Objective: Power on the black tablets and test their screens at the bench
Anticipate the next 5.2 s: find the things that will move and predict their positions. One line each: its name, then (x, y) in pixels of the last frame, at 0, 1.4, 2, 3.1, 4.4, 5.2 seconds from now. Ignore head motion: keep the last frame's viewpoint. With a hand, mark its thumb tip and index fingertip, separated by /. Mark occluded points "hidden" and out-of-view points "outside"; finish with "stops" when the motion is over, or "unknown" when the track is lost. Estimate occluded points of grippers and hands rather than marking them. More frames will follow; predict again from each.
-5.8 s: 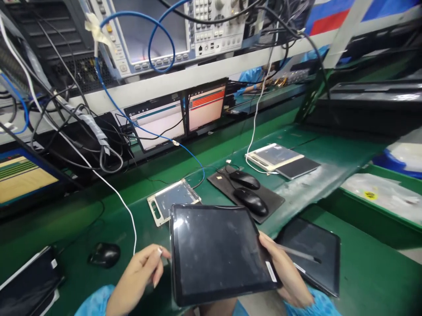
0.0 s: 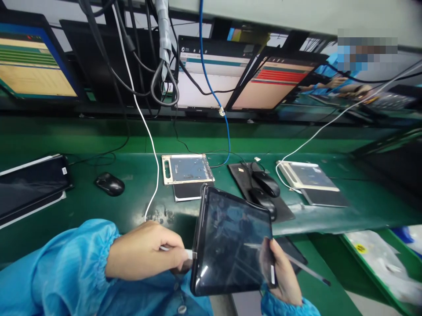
black tablet with white label: (232, 243) (227, 229) (187, 178) (189, 178) (185, 176) (185, 176)
clear pen: (297, 262) (315, 258) (210, 179) (213, 177) (81, 171) (82, 168)
white charging cable: (146, 127) (142, 126) (139, 137) stops
left hand: (186, 251)/(180, 277) (173, 226)/(167, 243) (159, 174)/(156, 168) (162, 173)/(160, 168) (54, 199)/(53, 188) (55, 200)/(54, 189)
right hand: (266, 238)/(254, 232) (272, 224)/(266, 218) (211, 169)/(214, 165) (211, 169)/(213, 165) (61, 169)/(67, 169) (67, 171)/(71, 172)

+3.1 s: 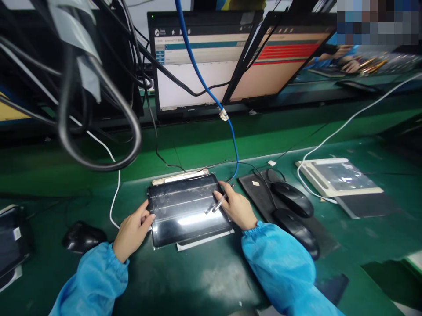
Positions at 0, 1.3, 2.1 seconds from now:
clear pen: (220, 202) (33, 237) (40, 227)
left hand: (152, 214)/(150, 200) outside (1, 287)/(1, 267)
right hand: (216, 192)/(218, 183) outside/(14, 237) (18, 237)/(25, 234)

